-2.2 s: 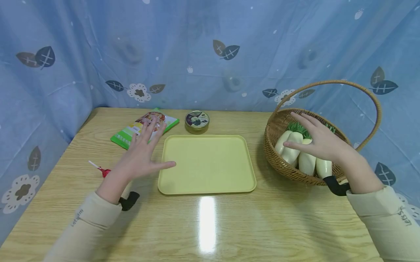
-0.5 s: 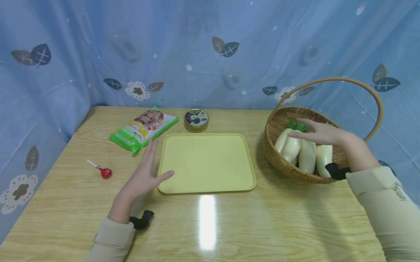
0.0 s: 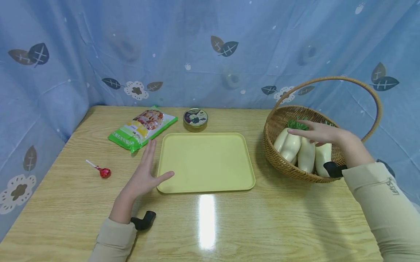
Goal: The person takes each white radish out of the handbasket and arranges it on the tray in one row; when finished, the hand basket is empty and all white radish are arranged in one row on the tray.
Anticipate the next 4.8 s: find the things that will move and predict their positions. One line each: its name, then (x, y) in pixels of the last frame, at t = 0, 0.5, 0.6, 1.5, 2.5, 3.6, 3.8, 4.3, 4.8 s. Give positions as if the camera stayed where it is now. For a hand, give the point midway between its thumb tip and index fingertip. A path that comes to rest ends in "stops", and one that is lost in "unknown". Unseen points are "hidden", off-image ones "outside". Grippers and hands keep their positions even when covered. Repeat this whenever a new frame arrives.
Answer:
white radish with green leaves: (291, 147) (291, 147) (291, 147) (291, 147) (289, 144) (301, 141) (302, 141) (301, 142) (296, 145)
left hand: (163, 156) (166, 161) (165, 161) (168, 164) (169, 170) unknown
right hand: (297, 125) (294, 128) (292, 129) (289, 136) (288, 135) (294, 126) (296, 125) (296, 125) (291, 128)

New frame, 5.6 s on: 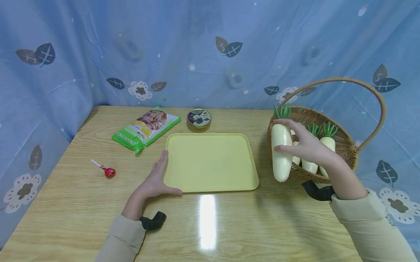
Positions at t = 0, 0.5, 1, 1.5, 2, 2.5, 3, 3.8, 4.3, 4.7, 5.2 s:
white radish with green leaves: (282, 151) (267, 153) (253, 159) (237, 160) (221, 160) (209, 160) (200, 158) (186, 162) (177, 163) (173, 165) (173, 165)
right hand: (276, 133) (261, 136) (248, 143) (232, 146) (216, 146) (206, 147) (196, 146) (181, 151) (173, 153) (167, 154) (170, 151)

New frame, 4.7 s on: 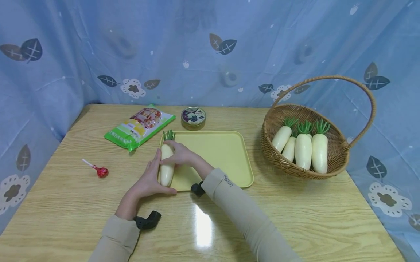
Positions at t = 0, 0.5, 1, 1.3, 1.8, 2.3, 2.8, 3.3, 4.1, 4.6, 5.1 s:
right hand: (161, 152) (164, 150) (169, 147) (171, 146) (174, 144) (182, 143) (195, 138) (214, 130) (244, 124) (267, 121) (289, 116)

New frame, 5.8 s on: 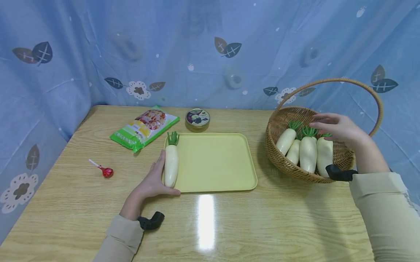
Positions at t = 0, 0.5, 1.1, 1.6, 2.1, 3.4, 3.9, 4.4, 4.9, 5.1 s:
white radish with green leaves: (325, 156) (325, 156) (325, 156) (325, 156) (325, 156) (326, 154) (325, 149) (319, 145) (311, 139) (307, 140)
right hand: (314, 119) (322, 122) (323, 127) (324, 132) (322, 138) (321, 139) (322, 132) (318, 127) (311, 120) unknown

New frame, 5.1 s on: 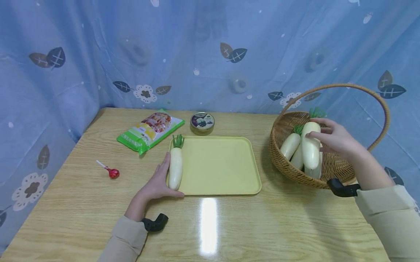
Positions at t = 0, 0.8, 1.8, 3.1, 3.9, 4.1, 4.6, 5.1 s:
white radish with green leaves: (311, 145) (292, 148) (261, 153) (227, 162) (210, 164) (206, 164) (201, 164) (198, 165)

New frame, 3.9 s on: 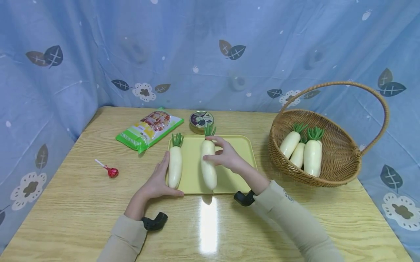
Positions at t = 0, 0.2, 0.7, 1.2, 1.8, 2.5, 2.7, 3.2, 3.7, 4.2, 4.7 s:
white radish with green leaves: (209, 163) (205, 163) (200, 163) (197, 164) (191, 167) stops
right hand: (205, 147) (202, 148) (197, 148) (194, 150) (187, 153) (187, 154) (187, 154) (189, 153) (191, 152) (197, 150) (207, 149)

